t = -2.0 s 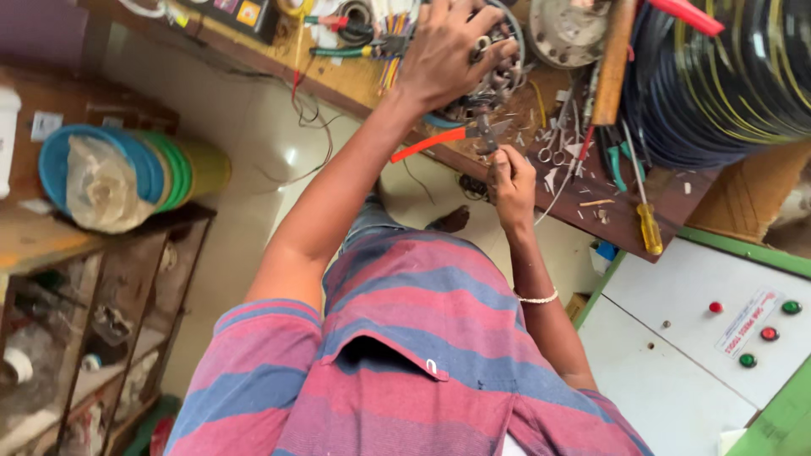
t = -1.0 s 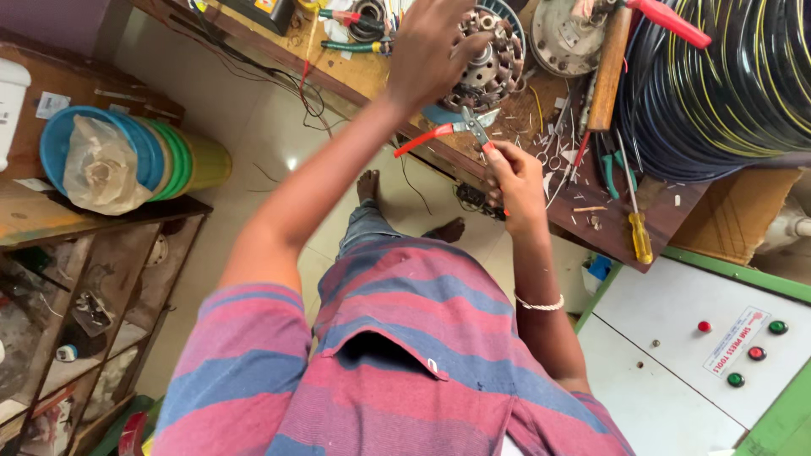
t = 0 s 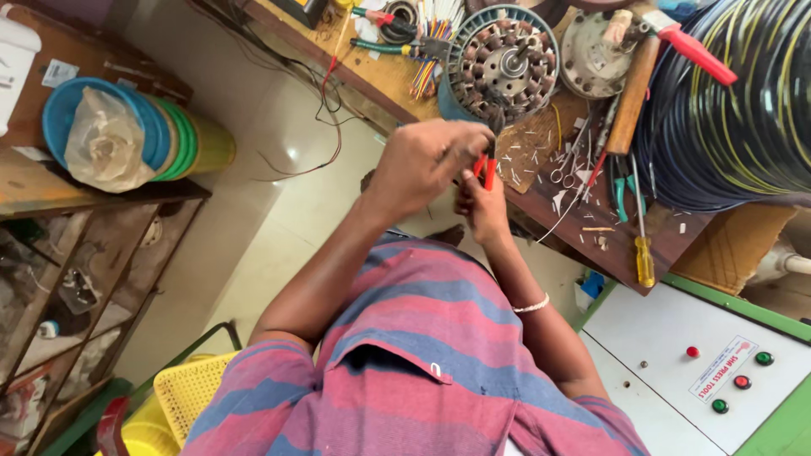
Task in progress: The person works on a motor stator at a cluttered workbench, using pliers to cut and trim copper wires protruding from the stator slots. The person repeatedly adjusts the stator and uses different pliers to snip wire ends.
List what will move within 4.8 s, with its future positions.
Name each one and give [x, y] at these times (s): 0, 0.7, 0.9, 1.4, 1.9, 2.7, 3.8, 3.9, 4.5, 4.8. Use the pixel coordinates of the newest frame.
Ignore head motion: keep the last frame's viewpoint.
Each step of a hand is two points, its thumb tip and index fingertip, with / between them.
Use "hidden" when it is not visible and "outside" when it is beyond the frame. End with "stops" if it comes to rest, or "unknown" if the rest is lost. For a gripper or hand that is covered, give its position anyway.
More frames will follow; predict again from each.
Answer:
red-handled cutting pliers: [489, 149] [567, 164] [566, 162] [520, 151] [494, 139] [476, 142] [476, 144] [474, 159] [575, 196] [638, 190]
left hand: [481, 138]/[483, 128] [525, 186]/[528, 178] [530, 192]/[525, 188] [484, 123]/[477, 89] [528, 38]/[515, 14] [531, 42]/[519, 30] [463, 184]/[451, 183] [467, 155]/[466, 143] [507, 89]/[512, 70] [502, 92]/[509, 75]
right hand: [470, 175]/[473, 170] [568, 184]/[542, 169] [565, 175]/[547, 171] [533, 181]/[535, 157] [512, 160]/[504, 141] [495, 158]/[493, 154] [467, 169]/[448, 166] [455, 167]/[447, 168] [557, 193]/[582, 178] [625, 187]/[654, 181]

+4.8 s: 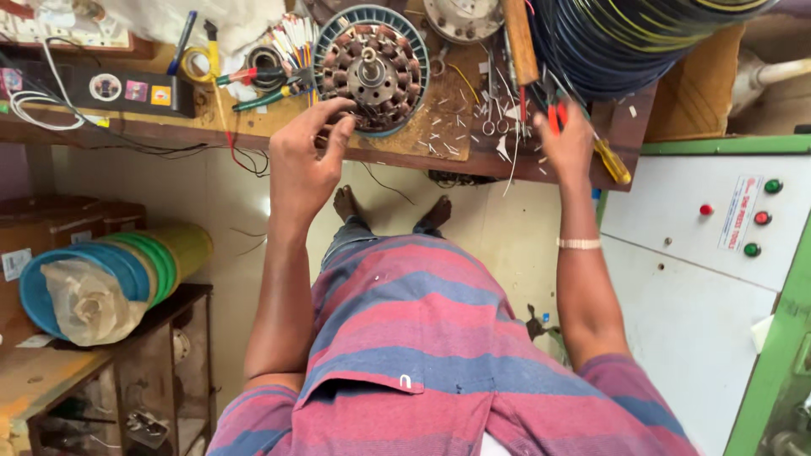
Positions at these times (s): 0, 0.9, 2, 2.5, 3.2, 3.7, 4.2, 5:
copper-wound motor stator: [371, 72] [371, 72] [427, 70] [377, 53] [353, 54] [357, 62] [369, 83] [364, 66]
red-handled cutting pliers: [554, 111] [528, 121] stops
left hand: [350, 116]/[348, 96] [366, 128]/[363, 110] [378, 25]/[384, 18] [229, 125]/[257, 123] [295, 98]/[309, 94] [335, 76]/[304, 49] [339, 64]/[345, 21] [465, 188]/[466, 178]
right hand: [539, 116]/[563, 97] [457, 87]/[461, 65] [507, 68]/[446, 27] [366, 117]/[358, 3] [342, 101]/[335, 8] [357, 122]/[337, 39] [542, 154]/[544, 147] [545, 134]/[557, 95]

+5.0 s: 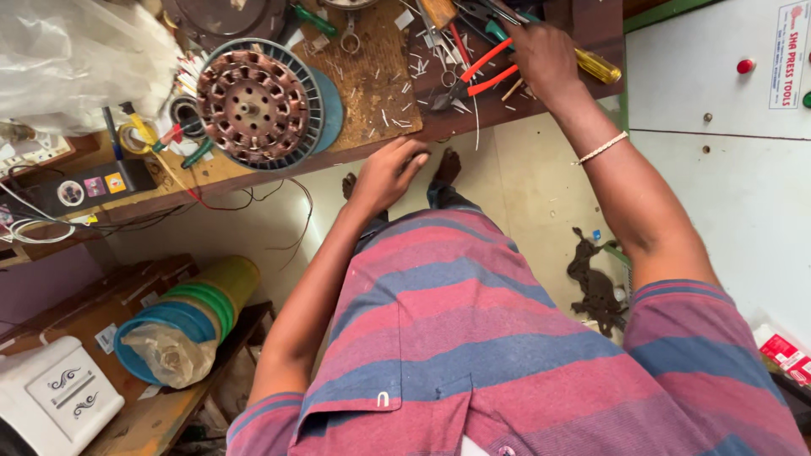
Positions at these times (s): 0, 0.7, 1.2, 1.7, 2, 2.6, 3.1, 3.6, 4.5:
teal-handled long-nose pliers: [497, 30] [554, 44] [561, 38] [596, 111] [487, 101] [305, 152] [318, 149] [326, 160] [318, 163]
left hand: [423, 160]/[422, 149] [482, 100]/[475, 76] [486, 86]/[472, 68] [488, 48]/[482, 36] [319, 129]/[319, 122] [203, 73]/[188, 64] [225, 82]/[203, 56] [219, 82]/[192, 57] [217, 76]/[157, 50]
right hand: [510, 59]/[505, 10] [554, 57]/[557, 47] [571, 45]/[575, 41] [587, 114]/[588, 112] [495, 122]/[501, 106] [311, 153]/[311, 133] [334, 166]/[321, 132] [340, 176]/[341, 178] [319, 185]/[328, 182]

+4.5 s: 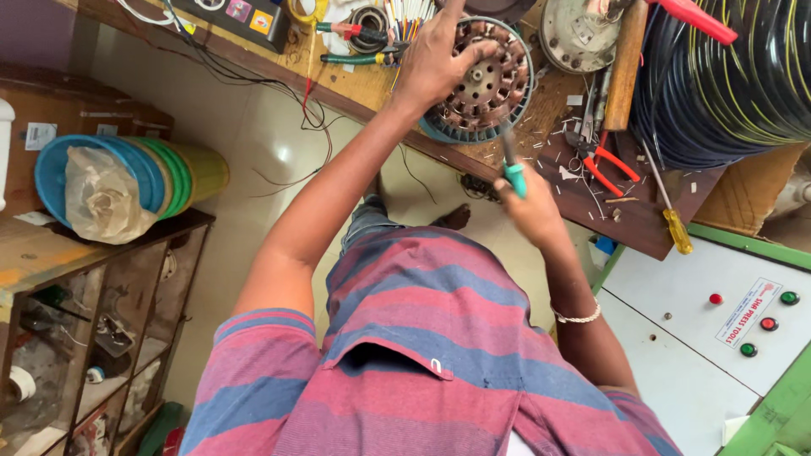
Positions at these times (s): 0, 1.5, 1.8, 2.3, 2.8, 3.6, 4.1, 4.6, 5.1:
copper-wound motor stator: [479, 79] [493, 91] [494, 91] [492, 85] [491, 83] [490, 79] [485, 78] [485, 71] [484, 70]
teal-handled long-nose pliers: [512, 165] [512, 180] [517, 180] [503, 176] [493, 174] [507, 169] [492, 179] [501, 171] [508, 162]
left hand: [494, 44]/outside [514, 75]/[499, 28] [515, 75]/[499, 28] [507, 69]/[491, 25] [507, 65]/[489, 21] [505, 58]/[480, 3] [501, 57]/outside [502, 51]/[476, 7] [498, 48]/[474, 16]
right hand: [491, 180]/[493, 181] [507, 187]/[522, 163] [509, 195]/[530, 150] [506, 188]/[489, 175] [473, 175]/[478, 160] [486, 171]/[486, 160] [486, 190]/[480, 167] [488, 188]/[490, 147] [493, 188]/[498, 144]

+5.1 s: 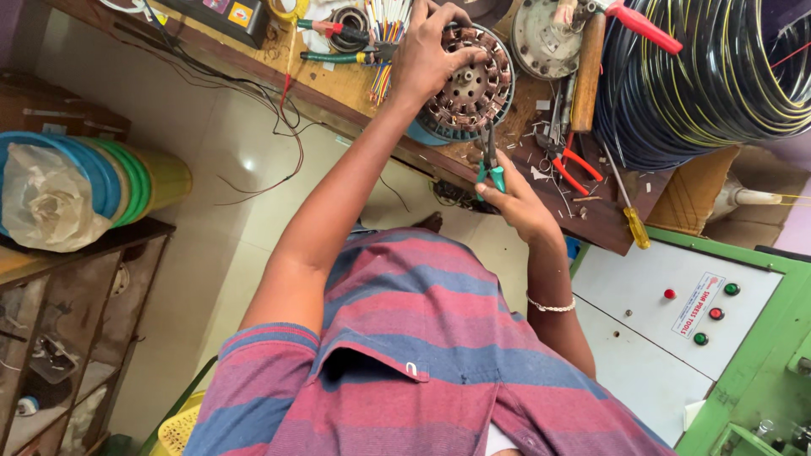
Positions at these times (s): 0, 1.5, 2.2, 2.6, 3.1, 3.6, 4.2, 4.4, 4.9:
copper-wound motor stator: [466, 79] [466, 97] [468, 106] [470, 100] [463, 99] [464, 96] [468, 99] [470, 91] [466, 100]
teal-handled long-nose pliers: [490, 167] [499, 188] [477, 177] [477, 185] [474, 175] [457, 174] [513, 178] [516, 181] [500, 175]
left hand: [483, 58]/[461, 26] [432, 60]/[421, 41] [489, 76]/[456, 45] [490, 80]/[450, 29] [481, 75]/[462, 45] [480, 71]/[460, 47] [470, 69]/[454, 32] [461, 71]/[443, 40] [478, 82]/[456, 46]
right hand: [476, 191]/[480, 149] [510, 198]/[514, 176] [468, 187]/[464, 170] [470, 191]/[461, 198] [459, 186]/[462, 171] [448, 177]/[462, 169] [511, 169]/[524, 161] [516, 193]/[529, 175] [492, 185]/[502, 163]

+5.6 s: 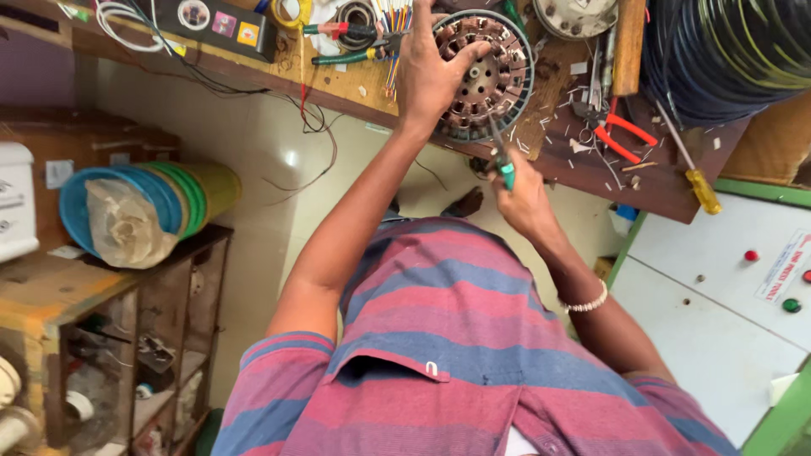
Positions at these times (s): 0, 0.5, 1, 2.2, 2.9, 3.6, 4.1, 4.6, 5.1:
copper-wound motor stator: [478, 73] [477, 79] [480, 92] [480, 89] [478, 87] [486, 98] [499, 90] [484, 96] [481, 90]
teal-handled long-nose pliers: [503, 162] [533, 191] [533, 189] [504, 173] [498, 170] [535, 171] [536, 178] [515, 172] [502, 178]
left hand: [486, 50]/[437, 2] [479, 56]/[462, 16] [464, 51]/[446, 23] [493, 67]/[449, 11] [485, 60]/[460, 32] [477, 63]/[436, 40] [483, 60]/[463, 27] [494, 72]/[480, 34] [488, 66]/[444, 9]
right hand: [492, 179]/[492, 169] [516, 187]/[525, 190] [534, 199]/[545, 177] [489, 191]/[482, 195] [485, 182]/[474, 184] [525, 175]/[532, 178] [537, 194]/[550, 168] [510, 181]/[520, 147] [491, 187]/[489, 187]

